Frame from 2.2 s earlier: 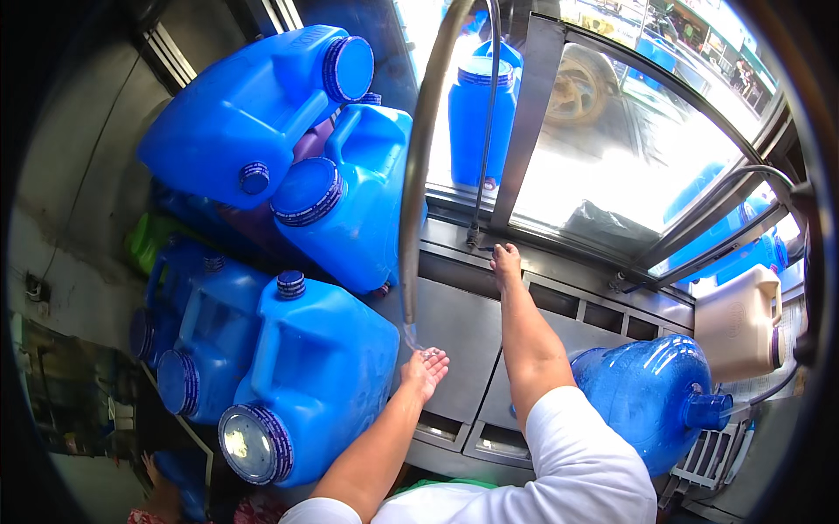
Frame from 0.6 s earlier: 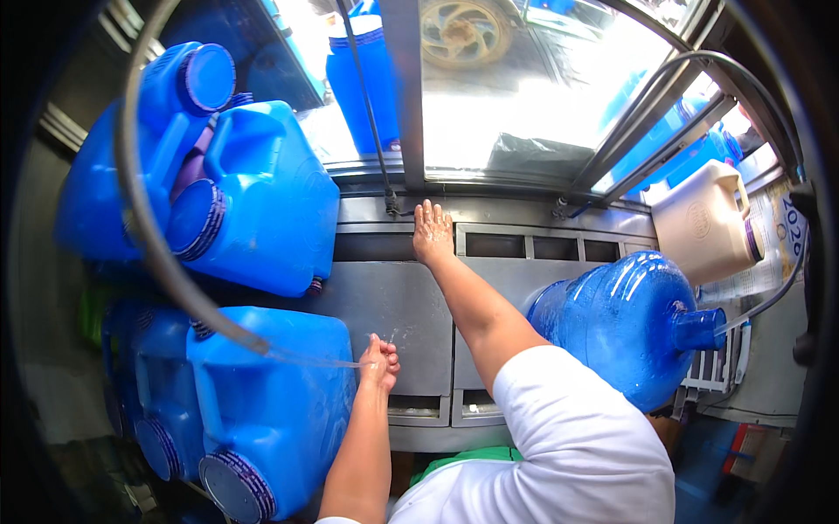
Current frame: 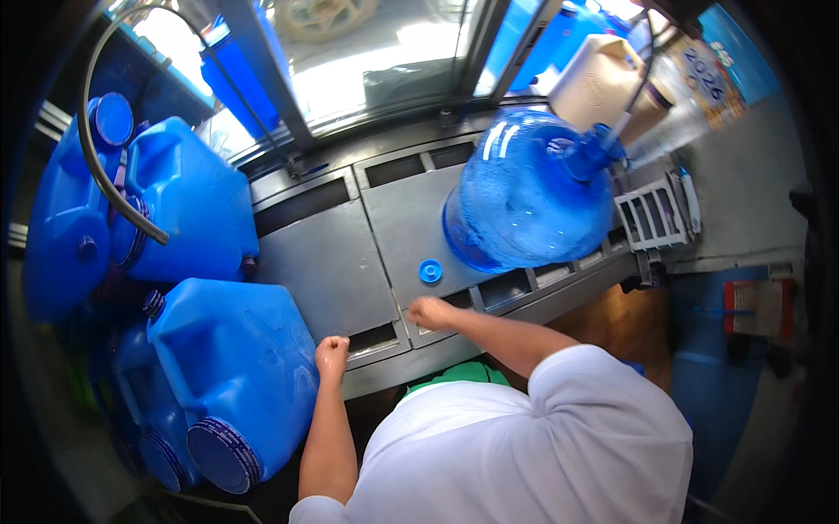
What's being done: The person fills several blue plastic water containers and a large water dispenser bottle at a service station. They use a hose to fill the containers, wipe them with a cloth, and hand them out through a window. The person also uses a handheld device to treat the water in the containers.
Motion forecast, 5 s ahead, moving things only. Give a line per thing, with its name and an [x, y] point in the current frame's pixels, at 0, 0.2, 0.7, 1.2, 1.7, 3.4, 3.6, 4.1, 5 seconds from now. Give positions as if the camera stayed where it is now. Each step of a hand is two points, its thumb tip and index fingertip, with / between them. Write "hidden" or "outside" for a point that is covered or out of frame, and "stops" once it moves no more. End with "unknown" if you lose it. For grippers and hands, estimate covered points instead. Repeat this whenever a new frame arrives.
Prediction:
dark cloth: hidden hidden [653, 279] [653, 279] [653, 279] [673, 301] [677, 302] [678, 299] [669, 302]
left hand: [344, 338]/[343, 346] [358, 359]/[356, 361] [391, 411]/[396, 423] [399, 400]/[410, 385] [483, 355]/[466, 344] [708, 307]/[710, 307] [715, 305]/[715, 300] [692, 299]/[686, 293] [592, 336]/[585, 336]
right hand: [410, 319]/[415, 318] [504, 341]/[503, 343] [607, 348]/[605, 349] [697, 343]/[690, 333] [652, 329]/[650, 327] [707, 310]/[709, 300] [712, 297]/[710, 293] [696, 298]/[689, 297] [676, 294]/[670, 294]

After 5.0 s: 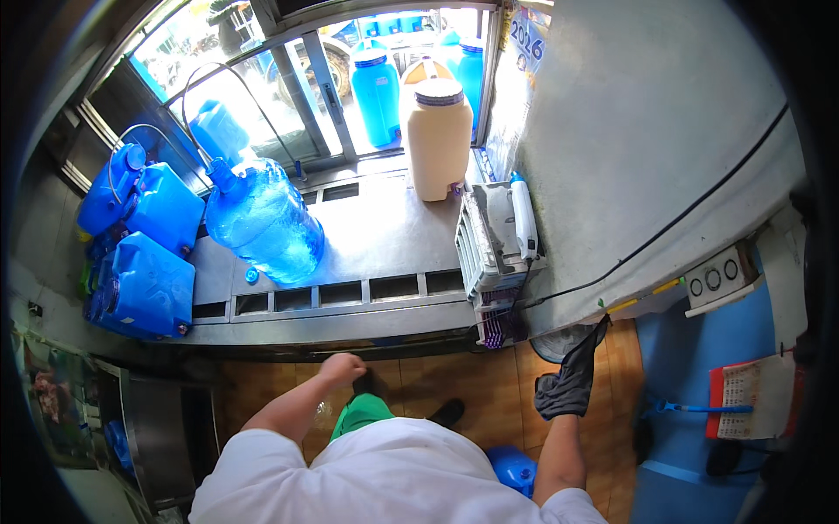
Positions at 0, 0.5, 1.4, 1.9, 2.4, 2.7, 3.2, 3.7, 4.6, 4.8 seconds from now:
beige plastic jug: [437, 134] [437, 134] [429, 125] [429, 117] [435, 123] [435, 126] [437, 128] [422, 107] [388, 85] [399, 94]
dark cloth: [568, 380] [564, 347] stops
left hand: [365, 372]/[363, 371] [313, 371]/[307, 371] [381, 76]/[360, 63] [380, 75]/[375, 52] [376, 71]/[369, 51] [374, 78]/[361, 56] [454, 174]/[406, 143] [430, 142]/[388, 116] [422, 239]/[416, 235] [339, 322]/[332, 319]
right hand: [564, 365]/[556, 365] [525, 409]/[520, 411] [419, 90]/[442, 82] [433, 82]/[440, 71] [432, 84]/[442, 70] [431, 86]/[440, 72] [428, 85]/[435, 71] [408, 67]/[414, 55] [378, 74]/[377, 73] [401, 172]/[407, 171]

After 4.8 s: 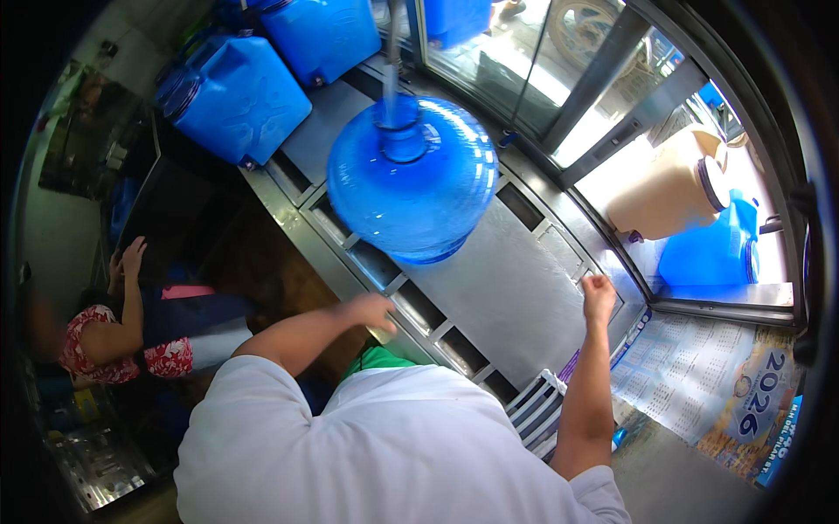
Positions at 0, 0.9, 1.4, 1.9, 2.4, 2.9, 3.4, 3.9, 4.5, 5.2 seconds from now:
small blue bottle cap: hidden hidden [323, 199] [301, 261] [288, 285] [283, 283] [269, 246] [260, 283] [266, 315] [333, 123]
purple plastic seal: hidden hidden hidden hidden hidden hidden hidden [509, 189] [499, 168] [493, 198]
small plastic drawer: hidden hidden [508, 453] [527, 450] [517, 473] [525, 460] [524, 481] hidden hidden hidden
blue tap lever: [507, 139] [507, 139] [507, 139] [507, 139] [507, 139] [507, 139] [507, 139] [507, 139] [502, 152] [506, 159]
left hand: [394, 331]/[393, 310] [364, 194]/[361, 176] [330, 198]/[324, 191] [308, 271]/[303, 250] [295, 294]/[290, 275] [288, 293]/[281, 271] [274, 255]/[267, 236] [265, 291]/[257, 273] [276, 321]/[260, 302] [328, 132]/[325, 136]
right hand: [586, 275]/[590, 278] [441, 408]/[453, 403] [509, 470]/[510, 465] [535, 460]/[535, 456] [507, 481]/[507, 482] [516, 461]/[520, 464] [524, 487]/[526, 486] [514, 170]/[513, 169] [511, 158]/[508, 159] [507, 177]/[520, 174]

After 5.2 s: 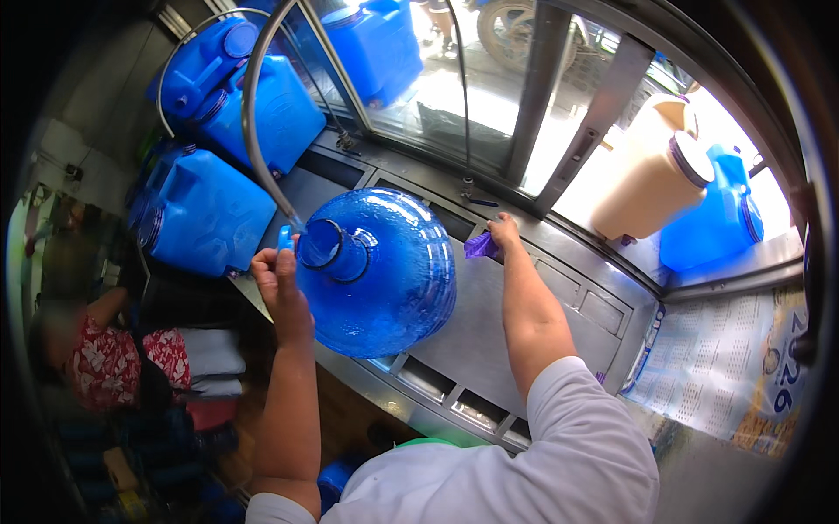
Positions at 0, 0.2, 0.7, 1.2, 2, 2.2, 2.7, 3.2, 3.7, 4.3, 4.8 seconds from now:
purple plastic seal: [480, 245] [477, 226] [477, 229] [490, 244] [491, 247] stops
left hand: [282, 251]/[282, 253] [297, 247]/[289, 248] [296, 246]/[291, 239] [308, 246]/[295, 229] [305, 243]/[284, 225] stops
right hand: [487, 221]/[501, 213] [484, 205]/[499, 201] [475, 202]/[496, 180] [480, 215]/[499, 187] [481, 217]/[499, 191] stops

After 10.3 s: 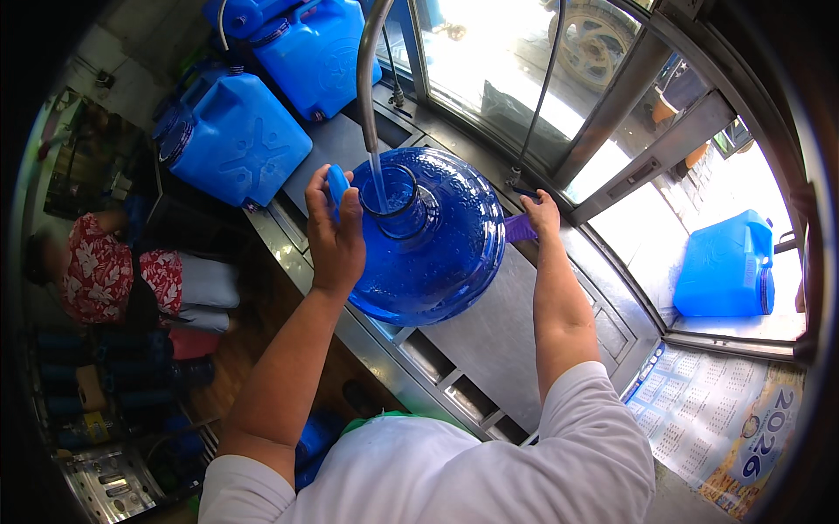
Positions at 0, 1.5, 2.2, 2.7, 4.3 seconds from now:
small blue bottle cap: [338, 187] [332, 184] [394, 156] [448, 153] [463, 194]
purple plastic seal: [519, 228] [522, 246] [425, 240] [431, 246] [587, 480]
blue tap lever: [527, 191] [524, 203] [532, 229] hidden hidden
left hand: [354, 190]/[332, 168] [339, 198]/[330, 171] [400, 202]/[393, 148] [408, 159]/[422, 160] [397, 225]/[428, 237]
right hand: [523, 197]/[539, 190] [518, 216]/[536, 208] [394, 169]/[411, 161] [426, 170]/[432, 172] [567, 487]/[576, 488]

